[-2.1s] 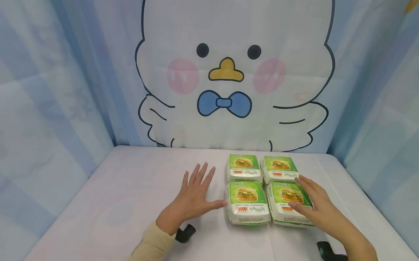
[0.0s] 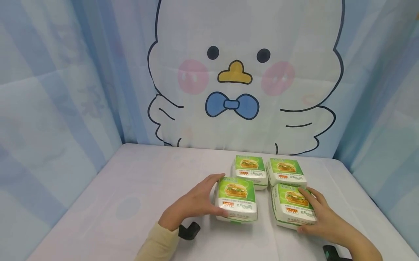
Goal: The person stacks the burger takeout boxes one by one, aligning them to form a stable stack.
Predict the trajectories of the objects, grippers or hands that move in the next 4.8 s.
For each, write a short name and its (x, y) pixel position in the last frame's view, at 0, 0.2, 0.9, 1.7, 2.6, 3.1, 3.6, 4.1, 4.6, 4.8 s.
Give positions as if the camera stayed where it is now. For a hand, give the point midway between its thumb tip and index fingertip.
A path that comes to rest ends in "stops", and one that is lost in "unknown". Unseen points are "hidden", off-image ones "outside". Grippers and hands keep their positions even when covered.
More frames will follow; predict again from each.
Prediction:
green and white burger box: (236, 199) (234, 197) (220, 194) (211, 200) (212, 201) (213, 201) (212, 201) (209, 202) (208, 210) (210, 212)
green and white burger box: (295, 207) (294, 206) (294, 207) (294, 209) (290, 200) (268, 193) (248, 190) (236, 189) (225, 189) (225, 189)
left hand: (229, 191) (227, 190) (212, 188) (204, 193) stops
right hand: (297, 206) (296, 207) (295, 206) (296, 206) (290, 197) (268, 190) (250, 189) (238, 188) (232, 190) (232, 188)

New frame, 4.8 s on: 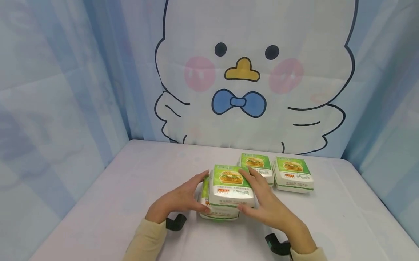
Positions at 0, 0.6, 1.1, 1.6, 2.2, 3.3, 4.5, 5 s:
green and white burger box: (231, 187) (223, 186) (222, 186) (221, 186) (221, 186) (221, 186) hidden (221, 187)
left hand: (212, 189) (213, 188) (211, 187) (206, 183) (209, 178) (211, 180) unknown

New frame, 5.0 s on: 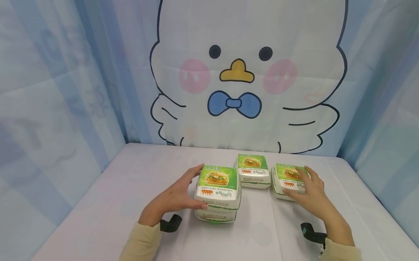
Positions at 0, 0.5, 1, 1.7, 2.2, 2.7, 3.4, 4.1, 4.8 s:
green and white burger box: (291, 182) (291, 186) (292, 187) (296, 187) (296, 180) (291, 173) (281, 169) (260, 167) (232, 167)
right hand: (289, 177) (290, 186) (294, 187) (298, 186) (299, 181) (295, 174) (284, 170) (263, 169) (236, 169)

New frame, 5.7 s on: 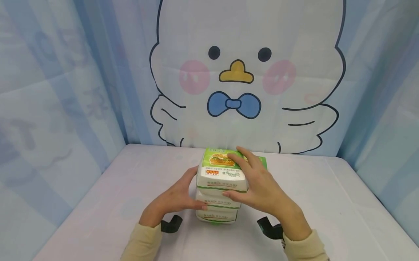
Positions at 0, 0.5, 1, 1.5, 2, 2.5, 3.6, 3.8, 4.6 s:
green and white burger box: (263, 162) (263, 162) (263, 162) (263, 162) (263, 162) (255, 172) (261, 182) (261, 183) (264, 185)
left hand: (208, 183) (206, 179) (206, 175) (207, 172) stops
right hand: (226, 173) (226, 173) (227, 172) (251, 166) (254, 170) (253, 178) (259, 180) (260, 182) (265, 187)

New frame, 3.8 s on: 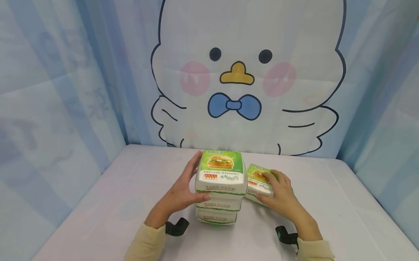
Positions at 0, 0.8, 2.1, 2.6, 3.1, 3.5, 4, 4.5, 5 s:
green and white burger box: (261, 184) (264, 186) (270, 176) (272, 170) (273, 158) (273, 150) (266, 139) (244, 133) (236, 131)
right hand: (260, 183) (265, 188) (272, 178) (275, 172) (275, 162) (276, 156) (269, 147) (251, 146) (240, 146)

